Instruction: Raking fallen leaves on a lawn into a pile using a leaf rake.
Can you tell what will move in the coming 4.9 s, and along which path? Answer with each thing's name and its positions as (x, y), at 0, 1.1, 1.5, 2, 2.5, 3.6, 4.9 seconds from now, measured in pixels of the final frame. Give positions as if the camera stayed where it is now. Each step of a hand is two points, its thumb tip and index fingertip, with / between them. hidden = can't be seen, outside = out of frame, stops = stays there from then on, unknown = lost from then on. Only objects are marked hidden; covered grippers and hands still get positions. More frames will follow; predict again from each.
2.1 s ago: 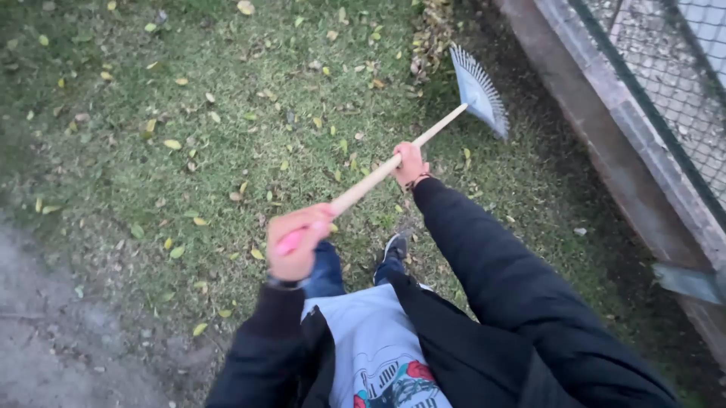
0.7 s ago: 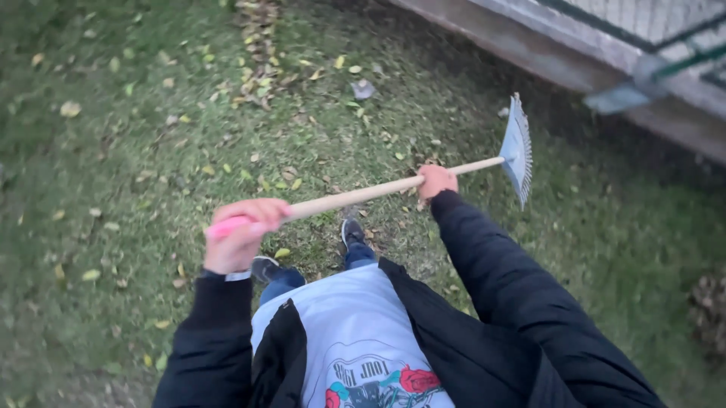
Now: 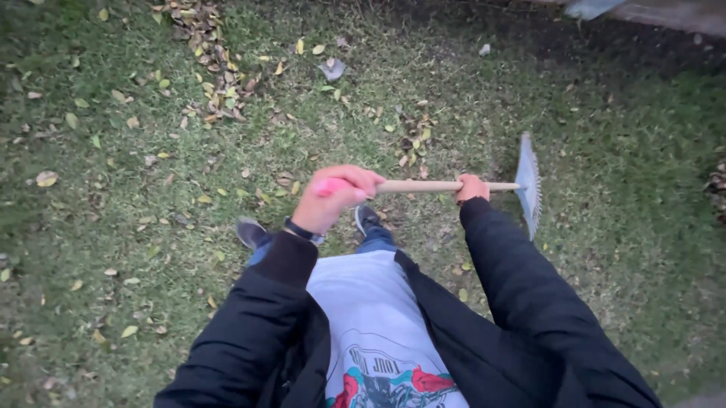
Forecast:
leaf rake with wooden handle and pink grip: (437, 186) (305, 179) (531, 178) (549, 179) (349, 152) (586, 146) (291, 218)
left hand: (368, 193)/(366, 196) outside (481, 211)/(467, 214) (513, 209)/(505, 212) (170, 159)/(162, 174) (624, 169)/(604, 174) outside
right hand: (461, 188)/(457, 187) (346, 180)/(341, 179) (513, 163)/(521, 170) (484, 177)/(501, 176) (365, 144)/(372, 144) (551, 138)/(560, 137) (305, 223)/(303, 220)

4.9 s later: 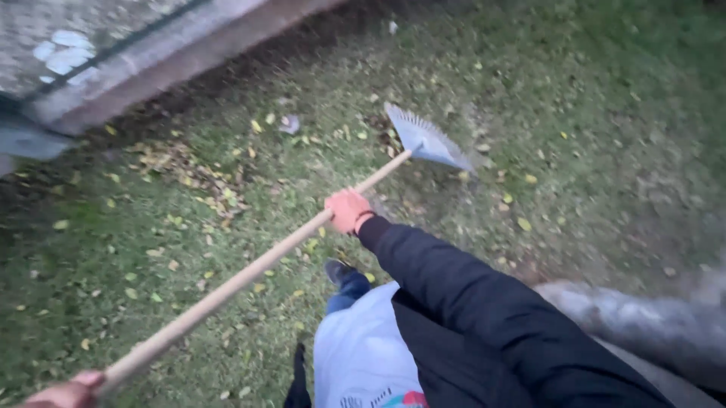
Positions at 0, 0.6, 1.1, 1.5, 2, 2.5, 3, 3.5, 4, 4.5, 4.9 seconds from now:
leaf rake with wooden handle and pink grip: (321, 219) (531, 184) (418, 249) (243, 336) (319, 317) (463, 255) (261, 363) outside (361, 357) (323, 357) outside
left hand: (57, 397)/(65, 393) (461, 243)/(459, 253) (322, 321)/(320, 335) outside outside (402, 310)/(397, 323) outside outside outside outside outside
right hand: (333, 215)/(332, 215) (529, 179)/(527, 181) (438, 234)/(440, 233) (297, 296)/(294, 300) (358, 279)/(357, 278) (489, 236)/(485, 237) (322, 308)/(314, 306) (203, 407)/outside (411, 295)/(410, 294) (376, 304)/(376, 298) (214, 369)/(203, 360)

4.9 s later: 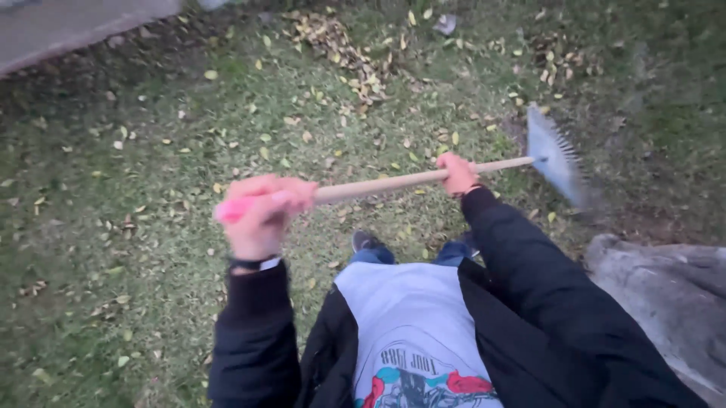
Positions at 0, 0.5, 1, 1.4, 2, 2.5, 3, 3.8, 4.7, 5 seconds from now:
leaf rake with wooden handle and pink grip: (422, 178) (416, 164) (588, 121) (455, 123) (255, 71) (322, 73) (545, 7) (412, 89) (486, 52) (520, 39)
left hand: (287, 194)/(289, 214) (218, 168)/(218, 184) (529, 81)/(511, 104) (363, 76)/(352, 95) outside (103, 46)/(109, 63) outside (322, 75)/(325, 98) (387, 110)/(396, 101) (500, 36)/(497, 49)
right hand: (446, 178)/(440, 166) (448, 163)/(446, 163) (592, 143)/(593, 141) (477, 149)/(479, 147) (319, 95)/(319, 100) (375, 91)/(377, 99) (559, 40)/(556, 43) (438, 107)/(434, 101) (493, 65)/(490, 68) (527, 61)/(523, 48)

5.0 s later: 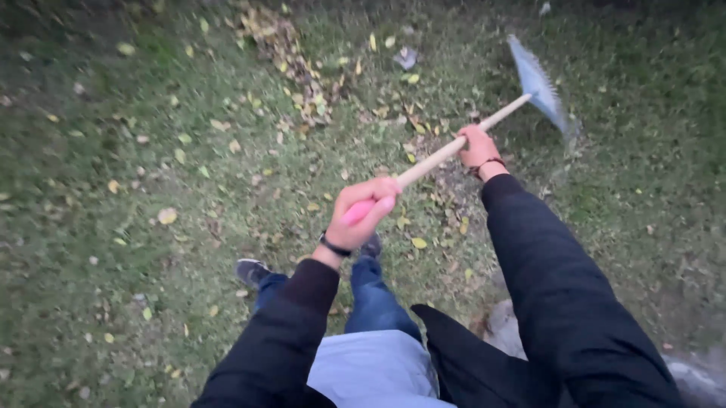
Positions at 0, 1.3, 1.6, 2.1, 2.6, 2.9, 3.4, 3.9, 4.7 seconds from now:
leaf rake with wooden handle and pink grip: (445, 153) (245, 295) (392, 238) (131, 233) outside (116, 283) (242, 255) outside (12, 333)
left hand: (394, 199)/(390, 210) outside (247, 368)/(254, 359) outside outside outside outside outside outside
right hand: (461, 151)/(460, 137) (311, 240)/(312, 240) (427, 202)/(424, 201) (214, 199)/(215, 199) (50, 233)/(40, 236) (241, 238)/(233, 237) (320, 242)/(322, 237) (40, 162)/(26, 152) (191, 304)/(187, 304)

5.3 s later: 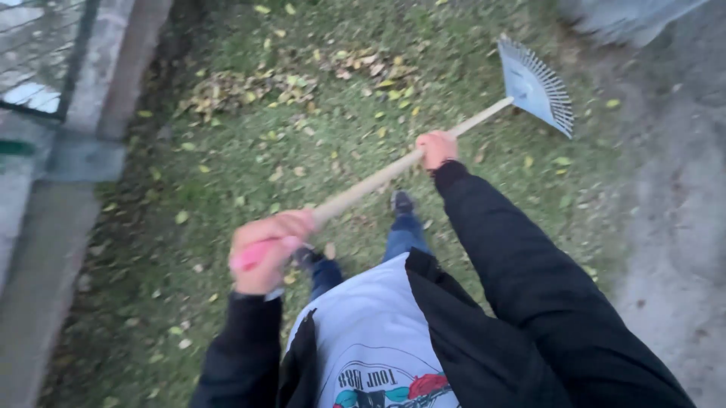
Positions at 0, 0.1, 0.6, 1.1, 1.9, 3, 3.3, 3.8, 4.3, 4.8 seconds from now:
leaf rake with wooden handle and pink grip: (405, 163) (351, 178) (301, 236) (568, 212) (371, 311) (486, 278) (377, 327) outside outside outside
left hand: (299, 239)/(296, 252) (196, 275)/(197, 288) outside/(13, 405) (511, 297)/(499, 304) outside (435, 378)/(424, 387) outside outside outside outside
right hand: (419, 150)/(418, 149) (372, 162)/(371, 158) (355, 204)/(353, 204) (570, 182)/(566, 182) (394, 262)/(393, 258) (493, 247)/(493, 241) (397, 272)/(396, 271) (298, 338)/(306, 338) (482, 346)/(483, 344) (452, 371)/(452, 378)

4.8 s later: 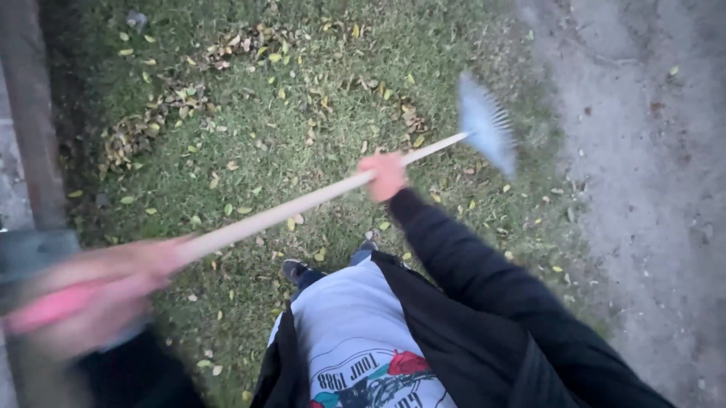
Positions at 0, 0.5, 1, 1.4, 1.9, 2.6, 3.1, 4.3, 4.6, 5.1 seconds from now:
leaf rake with wooden handle and pink grip: (346, 185) (386, 205) (427, 249) (261, 394) outside (421, 364) outside (595, 278) (609, 279) outside
left hand: (136, 283)/(164, 272) (170, 317)/(191, 297) (328, 357)/(323, 363) outside outside outside outside outside outside outside
right hand: (366, 177)/(367, 181) (403, 197)/(401, 194) (452, 219)/(448, 216) (305, 311)/(299, 309) (306, 372)/(305, 368) (404, 282)/(407, 280) (432, 318)/(433, 315) (513, 207)/(513, 206) (518, 215)/(523, 207) (579, 332)/(581, 331)

